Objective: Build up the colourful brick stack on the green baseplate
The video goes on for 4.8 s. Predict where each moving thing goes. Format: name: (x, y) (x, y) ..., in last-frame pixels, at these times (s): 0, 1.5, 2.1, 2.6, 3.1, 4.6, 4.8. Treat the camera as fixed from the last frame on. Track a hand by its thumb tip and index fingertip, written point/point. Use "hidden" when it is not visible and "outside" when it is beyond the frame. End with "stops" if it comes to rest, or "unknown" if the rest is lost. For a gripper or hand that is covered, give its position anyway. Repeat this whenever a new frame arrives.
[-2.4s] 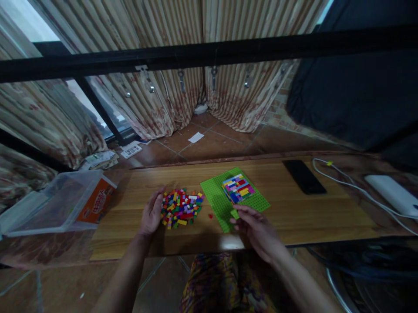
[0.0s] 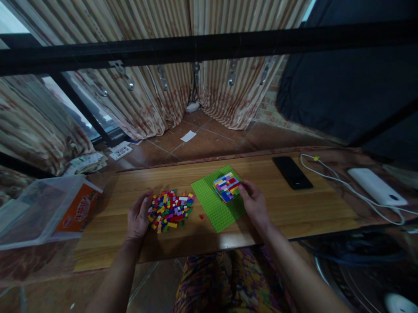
right hand: (240, 187)/(241, 182) (221, 200)/(236, 176) (217, 211)/(217, 201) (188, 222)/(185, 221) (177, 219)/(175, 221) (212, 225)/(210, 220) (213, 225)/(211, 222)

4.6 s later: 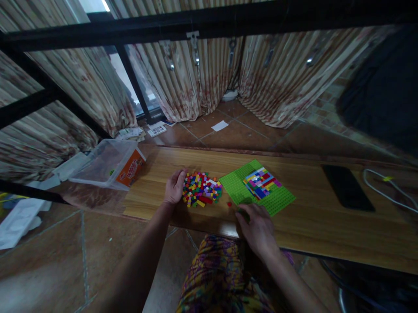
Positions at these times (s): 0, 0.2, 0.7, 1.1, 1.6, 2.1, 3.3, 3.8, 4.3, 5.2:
right hand: (239, 212)/(237, 207) (240, 213)/(238, 210) (262, 202)/(259, 202) (276, 193)/(274, 194) (264, 183)/(262, 183) (264, 183)/(263, 183) (267, 183)/(264, 183) (265, 179)/(264, 180) (274, 179)/(272, 181) (215, 203)/(216, 203)

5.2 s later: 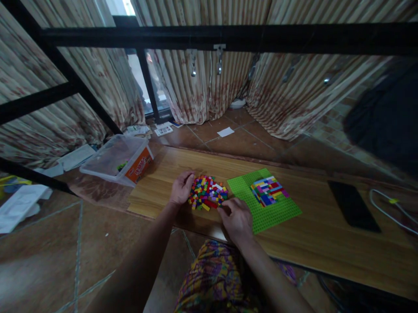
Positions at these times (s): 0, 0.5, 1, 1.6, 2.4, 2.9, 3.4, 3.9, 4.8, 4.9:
small green brick: hidden hidden hidden hidden hidden hidden hidden (225, 201) (246, 204) (251, 205)
right hand: (221, 208)/(221, 208) (224, 207)/(223, 212) (271, 195)/(269, 196) (268, 193)/(268, 193) (271, 189)/(276, 188) (269, 190)/(273, 188) (280, 206)/(277, 202) (229, 204)/(226, 201) (248, 207)/(245, 202) (253, 208)/(249, 204)

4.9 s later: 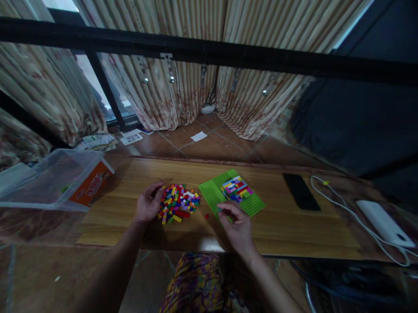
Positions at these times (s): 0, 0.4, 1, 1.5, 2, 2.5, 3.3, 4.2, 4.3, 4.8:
small green brick: (219, 210) (243, 203) hidden hidden hidden hidden hidden hidden hidden hidden
right hand: (222, 212)/(217, 209) (247, 205)/(242, 202) (239, 195)/(236, 195) (240, 194)/(239, 192) (245, 190)/(248, 186) (241, 191)/(245, 186) (229, 208)/(226, 205) (195, 213)/(194, 214) stops

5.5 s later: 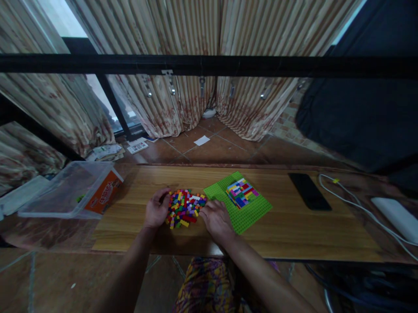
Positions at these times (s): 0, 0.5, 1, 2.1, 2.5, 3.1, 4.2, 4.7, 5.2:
small pale brick: hidden (233, 204) (240, 196) hidden hidden hidden hidden hidden hidden
small blue brick: hidden hidden hidden hidden hidden hidden (203, 203) (200, 203) (221, 206)
right hand: (200, 212)/(202, 216) (234, 207)/(230, 205) (242, 199)/(240, 196) (244, 192)/(248, 191) (254, 193)/(256, 192) (240, 203)/(253, 189) (206, 206)/(202, 205) (201, 204)/(199, 205) (223, 209)/(219, 205)

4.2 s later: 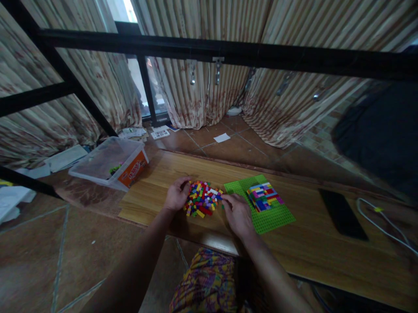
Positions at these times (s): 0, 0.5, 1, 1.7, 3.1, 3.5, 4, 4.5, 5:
small blue brick: (221, 198) (217, 197) (241, 205) (274, 209) (269, 203) (269, 203) hidden hidden hidden
right hand: (223, 201)/(219, 200) (219, 199)/(216, 199) (242, 208)/(238, 204) (275, 212)/(275, 209) (274, 204)/(269, 206) (273, 202)/(271, 207) (276, 203)/(272, 210) (256, 220)/(252, 220) (228, 217)/(226, 218)

